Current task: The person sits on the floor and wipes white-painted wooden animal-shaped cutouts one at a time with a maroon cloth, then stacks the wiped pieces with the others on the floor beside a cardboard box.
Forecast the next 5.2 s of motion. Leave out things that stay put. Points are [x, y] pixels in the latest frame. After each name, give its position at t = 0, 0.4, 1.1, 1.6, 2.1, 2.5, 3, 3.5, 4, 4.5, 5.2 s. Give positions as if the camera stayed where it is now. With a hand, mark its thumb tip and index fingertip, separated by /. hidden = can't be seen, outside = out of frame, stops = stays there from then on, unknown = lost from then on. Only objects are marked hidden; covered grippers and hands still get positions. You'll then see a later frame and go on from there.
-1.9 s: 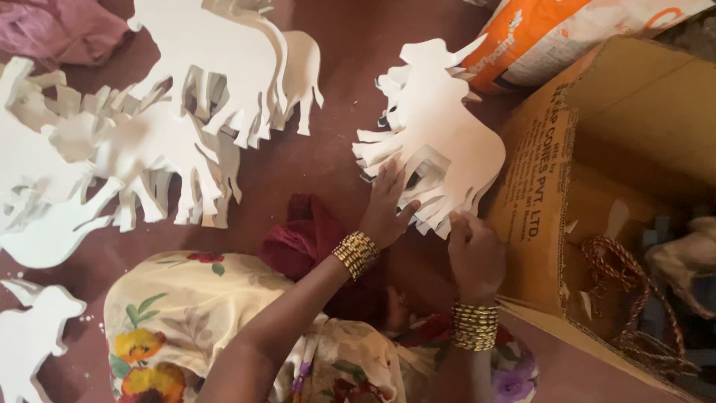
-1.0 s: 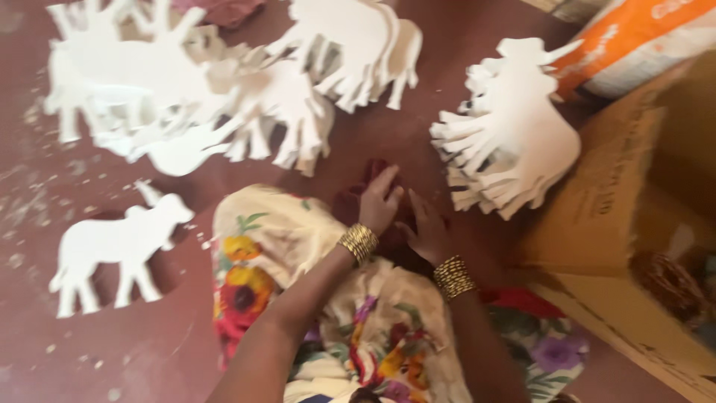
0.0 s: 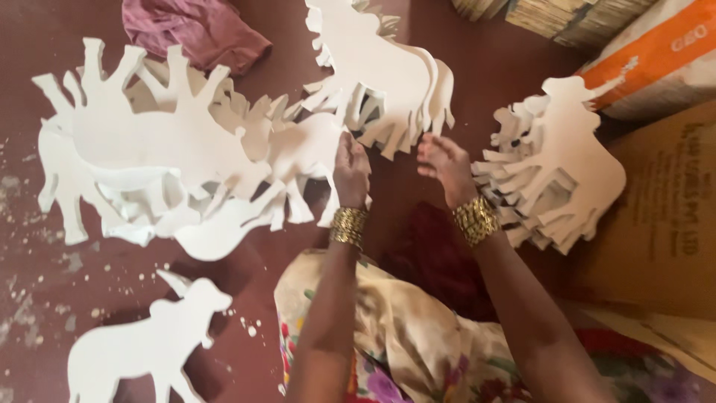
maroon cloth: [434, 255] [434, 255] [434, 255] [434, 255] [434, 255] [536, 310] [483, 254] [496, 271] [530, 283] [521, 294] [496, 321]
white wooden bull cutout: [380, 67] [382, 72] [435, 113] [504, 278] [463, 231] [457, 243] [471, 262] [476, 271] [504, 291] [499, 292] [492, 263]
left hand: [357, 144]/[343, 130] [386, 165]/[368, 139] [393, 183]/[384, 168] [374, 274]/[393, 212] [407, 223]/[385, 186] [409, 208]/[404, 196] [427, 231]/[421, 212] [438, 233]/[426, 210] [465, 254]/[452, 223] [466, 246]/[458, 221] [439, 221]/[430, 204]
right hand: [427, 146]/[424, 137] [416, 110]/[421, 98] [494, 157]/[490, 150] [569, 214]/[562, 201] [390, 253]/[432, 194] [541, 289]/[526, 257] [448, 246]/[461, 227] [479, 242]/[483, 224] [517, 254]/[533, 208] [506, 259]/[528, 229] [442, 306]/[454, 284]

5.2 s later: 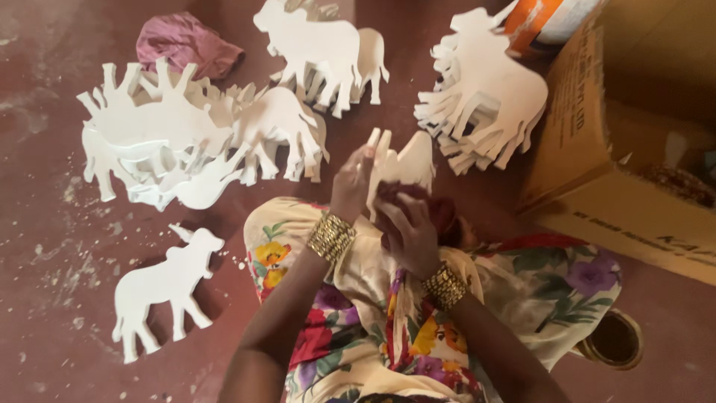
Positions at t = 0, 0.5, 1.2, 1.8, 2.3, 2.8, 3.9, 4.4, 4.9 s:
maroon cloth: [408, 213] [423, 204] [418, 201] [400, 204] [408, 223] [435, 198] [450, 212] [440, 207] [417, 226]
white wooden bull cutout: [403, 168] [402, 179] [407, 151] [433, 152] [416, 172] hidden [395, 186] [406, 139] [368, 123]
left hand: [370, 151]/[373, 145] [384, 167]/[377, 149] [369, 151]/[401, 148] [376, 155]/[431, 154] [358, 158]/[402, 147] [425, 217]/[428, 178] [351, 194]/[365, 148] [411, 179]/[395, 156] [351, 141]/[381, 134]
right hand: [382, 221]/[383, 196] [430, 165]/[442, 141] [423, 212]/[437, 173] [412, 221]/[415, 176] [388, 241]/[393, 224] [441, 202]/[435, 178] [453, 189]/[456, 172] [449, 186]/[467, 178] [419, 239]/[426, 214]

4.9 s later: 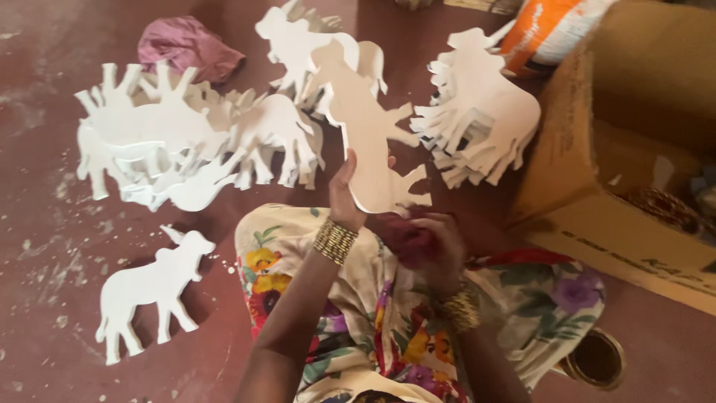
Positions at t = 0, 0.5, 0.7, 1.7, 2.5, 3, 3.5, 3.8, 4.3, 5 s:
maroon cloth: [408, 237] [403, 223] [421, 211] [411, 231] [389, 193] [389, 193] [389, 193] [389, 193] [389, 193] [406, 207]
white wooden bull cutout: [364, 134] [431, 140] [410, 175] [344, 144] [502, 98] [505, 95] [503, 92] [506, 95] [505, 89] [505, 89]
left hand: [346, 151]/[376, 145] [358, 190]/[402, 196] [381, 228]/[396, 207] [350, 163]/[360, 154] [445, 171]/[435, 156] [463, 161]/[459, 158] [475, 177]/[452, 167] [447, 189]/[434, 171] [375, 172]/[373, 175] [337, 137]/[338, 134]
right hand: [409, 251]/[417, 227] [366, 245]/[387, 201] [424, 195]/[442, 161] [369, 227]/[395, 193] [507, 149]/[504, 139] [516, 150]/[515, 138] [504, 152]/[519, 142] [494, 156]/[514, 144] [448, 178]/[460, 159] [421, 204]/[428, 196]

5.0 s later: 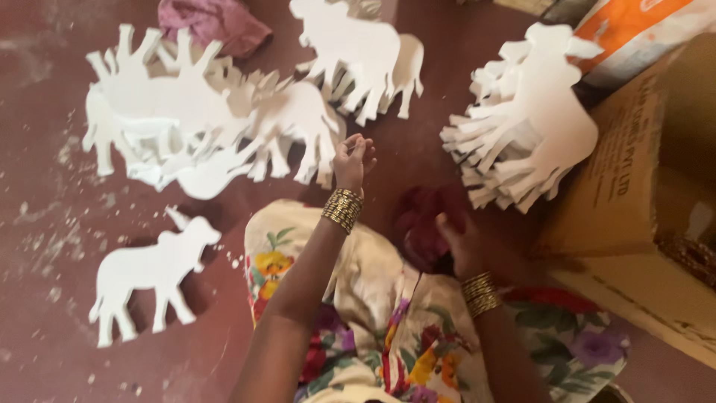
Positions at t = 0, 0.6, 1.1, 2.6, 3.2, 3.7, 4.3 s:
maroon cloth: [427, 224] [412, 226] [412, 228] [440, 240] [440, 240] [440, 240] [431, 237]
white wooden bull cutout: [356, 43] [351, 46] [346, 37] [418, 115] [519, 163] [418, 191] [383, 152]
left hand: [361, 135]/[362, 132] [358, 105]/[363, 116] [358, 99]/[360, 99] [428, 224]/[429, 207] [363, 213]/[365, 188] [351, 189]/[336, 165] [343, 155]/[328, 150]
right hand: [440, 218]/[448, 209] [412, 231]/[419, 219] [406, 231]/[413, 218] [489, 214]/[494, 175] [578, 217]/[568, 198] [490, 172]/[486, 153] [455, 215]/[455, 211]

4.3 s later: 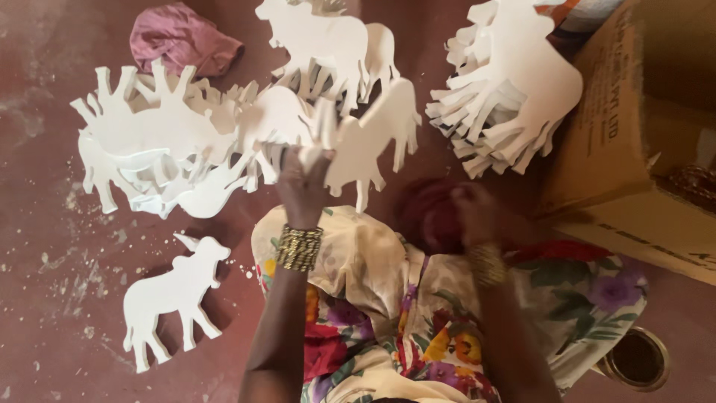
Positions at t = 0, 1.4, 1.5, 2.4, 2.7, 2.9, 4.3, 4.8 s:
maroon cloth: [434, 215] [405, 202] [413, 196] [412, 203] [408, 218] [407, 209] [430, 208] [415, 244]
white wooden bull cutout: [367, 140] [432, 164] [414, 166] [410, 175] [418, 174] [415, 171] [401, 192] [400, 174]
left hand: [330, 151]/[315, 149] [381, 167]/[374, 155] [379, 170]/[372, 157] [383, 191]/[373, 171] [381, 184]/[374, 165] [391, 188]/[384, 169] [388, 204]/[370, 177] [346, 164]/[372, 154]
right hand: [455, 189]/[455, 185] [386, 230]/[401, 188] [403, 197]/[416, 163] [409, 195]/[411, 170] [415, 210]/[418, 181] [398, 213]/[401, 179] [438, 179]/[448, 147] [381, 246]/[389, 218]

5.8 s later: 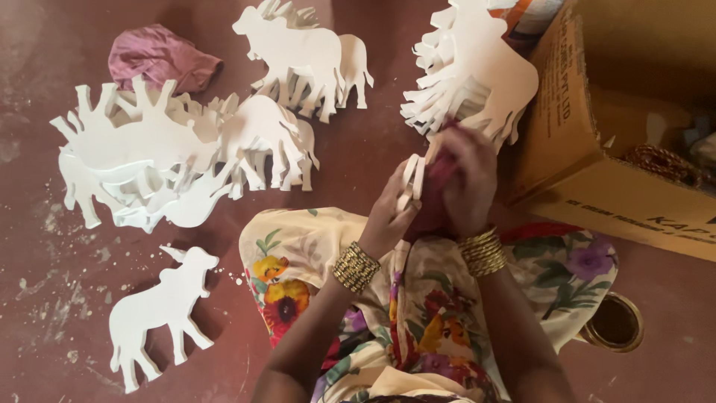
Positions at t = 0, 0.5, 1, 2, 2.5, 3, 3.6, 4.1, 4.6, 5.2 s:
maroon cloth: [439, 185] [416, 217] [437, 230] [422, 158] [427, 149] [374, 239] [345, 208] stops
white wooden bull cutout: [421, 179] [370, 169] [384, 174] [390, 165] [382, 195] [348, 137] [398, 113] [488, 70] stops
left hand: [415, 204]/[405, 161] [330, 189]/[331, 141] [312, 147]/[290, 106] [350, 167]/[393, 163] [346, 213]/[365, 210] [309, 180]/[338, 172] [420, 162]/[398, 116] [429, 176]/[412, 155] [472, 167]/[456, 144] [435, 175]/[428, 157]
right hand: [439, 164]/[443, 144] [438, 196]/[443, 173] [437, 197]/[436, 176] [415, 168]/[427, 136] [441, 107]/[454, 75] [360, 266]/[352, 245] [423, 176]/[433, 156] [505, 114]/[504, 104] [504, 125]/[521, 114] [472, 133]/[513, 114]

